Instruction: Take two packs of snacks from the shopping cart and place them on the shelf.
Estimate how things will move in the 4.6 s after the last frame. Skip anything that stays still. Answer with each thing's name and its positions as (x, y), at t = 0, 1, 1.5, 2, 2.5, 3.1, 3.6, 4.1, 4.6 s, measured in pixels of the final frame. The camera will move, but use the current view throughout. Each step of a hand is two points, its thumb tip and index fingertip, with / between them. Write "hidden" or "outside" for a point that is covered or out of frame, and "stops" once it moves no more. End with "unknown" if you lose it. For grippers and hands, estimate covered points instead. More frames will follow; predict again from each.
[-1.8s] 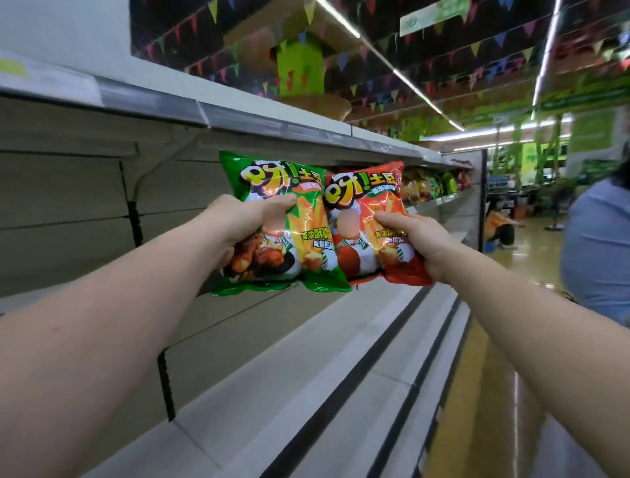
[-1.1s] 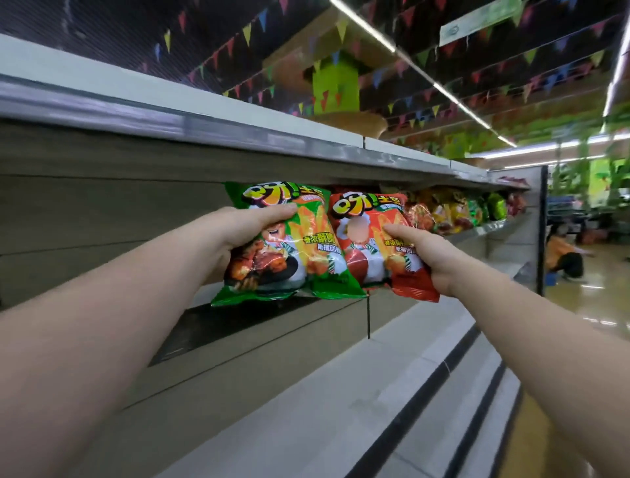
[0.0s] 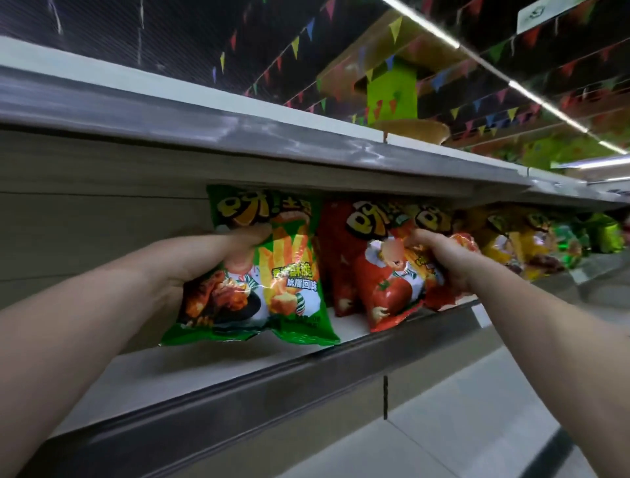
green potato stick bag: (262, 268) (257, 286) (261, 264) (258, 258) (249, 259) (254, 260) (254, 260) hidden hidden
left hand: (278, 246)/(272, 276) (277, 256)/(265, 277) (266, 254)/(237, 248) (266, 251)/(240, 235) (242, 259)/(225, 238) (180, 257)/(187, 247) outside unknown
right hand: (397, 244)/(396, 263) (306, 252)/(310, 235) (264, 250)/(275, 249) (271, 258)/(279, 252) (245, 273)/(235, 239) (232, 264)/(230, 275) outside unknown

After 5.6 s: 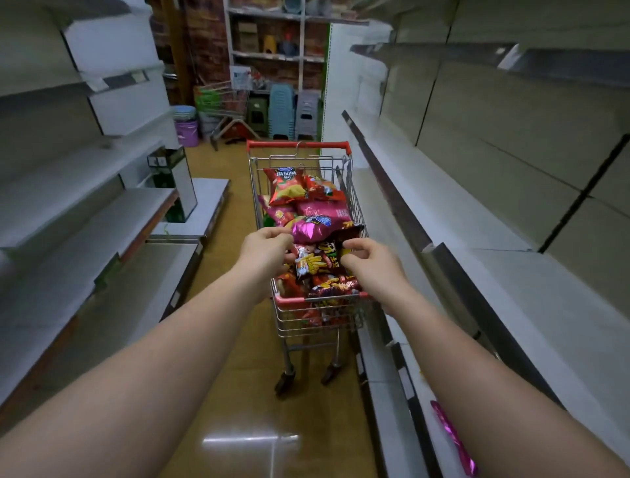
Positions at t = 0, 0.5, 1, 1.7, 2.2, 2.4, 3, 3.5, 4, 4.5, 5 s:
magenta Copico chip bag: (313, 229) (313, 229) (313, 226) (313, 226) (302, 196) (298, 188) (279, 181) (280, 172) (311, 136) (359, 117) (410, 95)
orange-red tomato potato stick bag: (323, 189) (323, 189) (323, 189) (323, 189) (323, 189) (323, 189) (320, 190) (327, 183) (357, 144) (418, 124) (479, 98)
left hand: (287, 235)/(292, 229) (287, 203)/(290, 203) (302, 205)/(302, 207) (312, 208)/(311, 206) (304, 182)/(301, 181) (301, 175)/(297, 178) (281, 165)/(273, 176) (282, 159)/(275, 163) (309, 127)/(307, 124) (355, 102)/(359, 104) (396, 70)/(415, 76)
right hand: (343, 252)/(340, 236) (314, 219)/(316, 215) (324, 217)/(334, 217) (318, 211)/(325, 211) (309, 176)/(309, 176) (318, 165)/(319, 166) (317, 179)/(322, 192) (323, 183)/(324, 182) (344, 149)/(359, 143) (402, 130)/(425, 122) (458, 110)/(493, 95)

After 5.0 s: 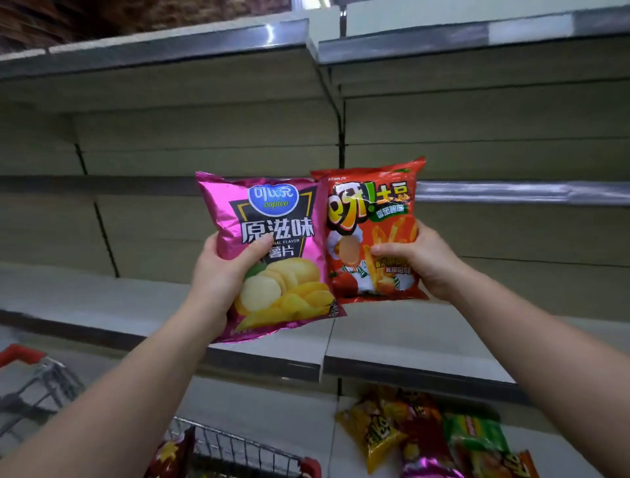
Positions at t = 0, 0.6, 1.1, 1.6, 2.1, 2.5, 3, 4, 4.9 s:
magenta Copico chip bag: (271, 254) (412, 245) outside outside outside outside outside outside outside
orange-red tomato potato stick bag: (374, 234) (564, 260) outside hidden hidden outside outside outside hidden
left hand: (275, 239)/(253, 230) (421, 229)/(402, 212) outside outside outside outside outside outside outside
right hand: (367, 252)/(377, 227) (547, 276)/(577, 254) outside unknown

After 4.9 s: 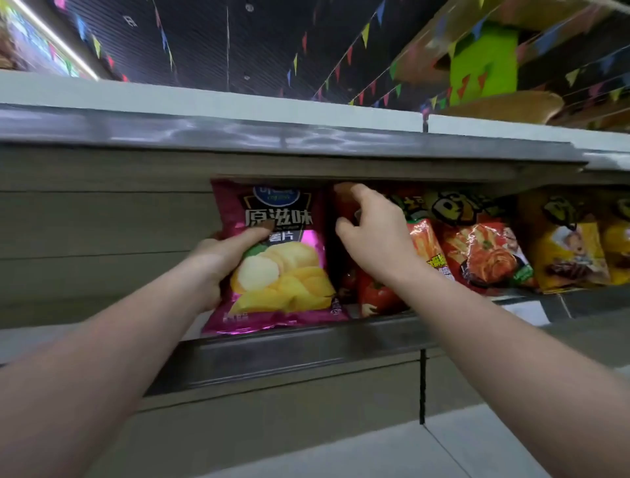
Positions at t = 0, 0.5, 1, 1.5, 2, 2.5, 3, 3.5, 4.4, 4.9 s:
magenta Copico chip bag: (276, 258) (292, 259) (283, 260) (281, 265) hidden hidden hidden hidden hidden hidden
left hand: (274, 231)/(265, 247) (301, 249)/(252, 221) (269, 234)/(236, 224) outside unknown
right hand: (341, 216)/(335, 182) (336, 238)/(334, 209) (307, 252)/(297, 215) (36, 291)/(45, 257) outside unknown

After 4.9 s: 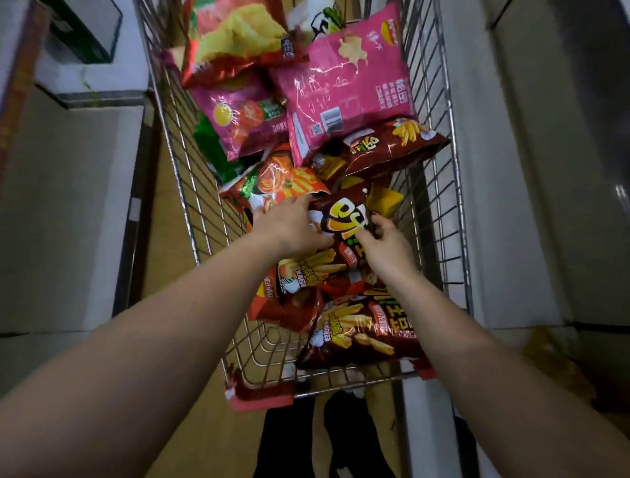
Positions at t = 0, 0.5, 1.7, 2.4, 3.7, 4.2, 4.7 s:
dark brown potato stick bag: (323, 239) (312, 228) (252, 187) (258, 189) (281, 200) (231, 104) hidden
dark brown potato stick bag: (392, 146) (392, 146) (374, 180) (373, 252) (360, 212) (389, 84) hidden
left hand: (335, 235)/(309, 191) (328, 227)/(292, 215) (270, 184)/(215, 177) (272, 206)/(220, 162) (301, 212)/(245, 182) (270, 105)/(174, 76) unknown
right hand: (358, 224)/(372, 211) (365, 174)/(375, 175) (403, 217)/(412, 170) (375, 195)/(368, 220) (335, 198)/(353, 205) (349, 89)/(386, 53) unknown

